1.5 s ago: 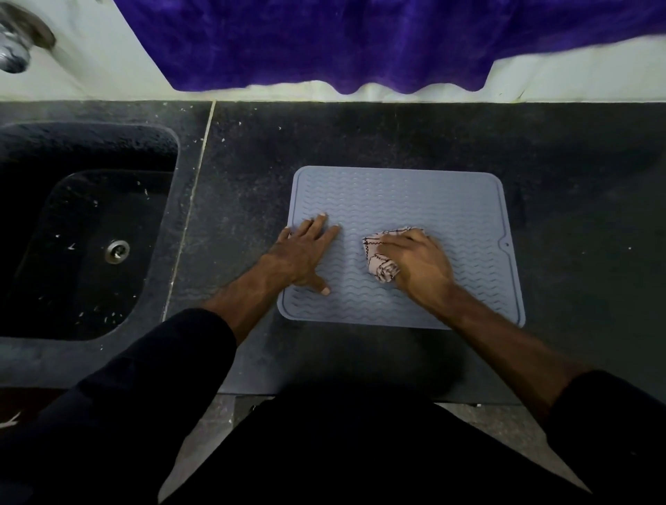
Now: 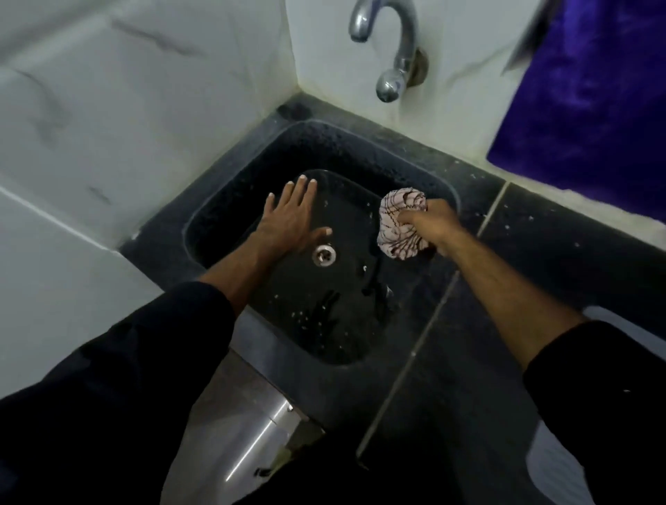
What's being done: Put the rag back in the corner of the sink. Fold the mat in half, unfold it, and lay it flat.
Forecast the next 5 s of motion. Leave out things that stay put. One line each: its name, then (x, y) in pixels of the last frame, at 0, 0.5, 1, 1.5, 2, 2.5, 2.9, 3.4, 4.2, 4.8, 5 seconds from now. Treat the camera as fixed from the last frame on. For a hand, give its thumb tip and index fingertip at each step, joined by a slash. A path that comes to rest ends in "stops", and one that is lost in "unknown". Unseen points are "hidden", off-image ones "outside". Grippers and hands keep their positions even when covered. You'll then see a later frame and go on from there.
checkered rag: (402, 223) (332, 128) (298, 103) (295, 107) (302, 106) stops
gray silicone mat: (609, 416) (609, 416) (609, 416) (609, 416) (609, 416) (609, 416) (609, 416) (609, 416) (627, 431) (651, 439) (665, 450)
left hand: (331, 226)/(310, 176) (279, 151)/(256, 113) (279, 150)/(258, 109) (279, 151)/(260, 111) (284, 159)/(262, 118) (403, 217)/(390, 157) (586, 337)/(589, 259) outside/(660, 365) (575, 382)/(552, 365) outside outside
right hand: (396, 217)/(399, 214) (326, 120)/(331, 119) (295, 119)/(289, 102) (309, 120)/(300, 98) (316, 146)/(315, 109) (428, 198)/(447, 157) (644, 322)/outside outside outside outside outside

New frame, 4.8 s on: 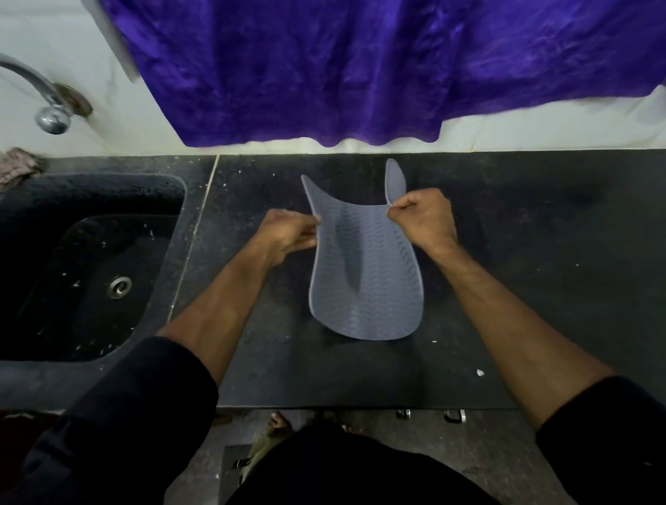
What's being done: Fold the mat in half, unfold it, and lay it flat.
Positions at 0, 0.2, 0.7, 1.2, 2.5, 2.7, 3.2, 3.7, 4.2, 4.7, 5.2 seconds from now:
gray silicone mat: (365, 266) (364, 266) (335, 240) (305, 242) (261, 212) (263, 225) (271, 260) (270, 244) (272, 249) (268, 249) (265, 250)
left hand: (319, 220)/(320, 224) (341, 206)/(338, 211) (319, 196)/(322, 202) (278, 199)/(284, 204) (179, 183)/(185, 175) (184, 199)/(192, 194) (207, 292)/(215, 264) (193, 323)/(197, 300) (176, 321)/(169, 327) (170, 321)/(171, 329) (169, 324)/(165, 331)
right hand: (393, 211)/(389, 209) (359, 199)/(359, 201) (323, 193)/(316, 196) (281, 211)/(278, 204) (238, 174)/(232, 171) (243, 194)/(235, 191) (256, 199)/(248, 196) (269, 209)/(270, 200) (317, 273)/(328, 254) (326, 284)/(325, 282) (322, 287)/(315, 284)

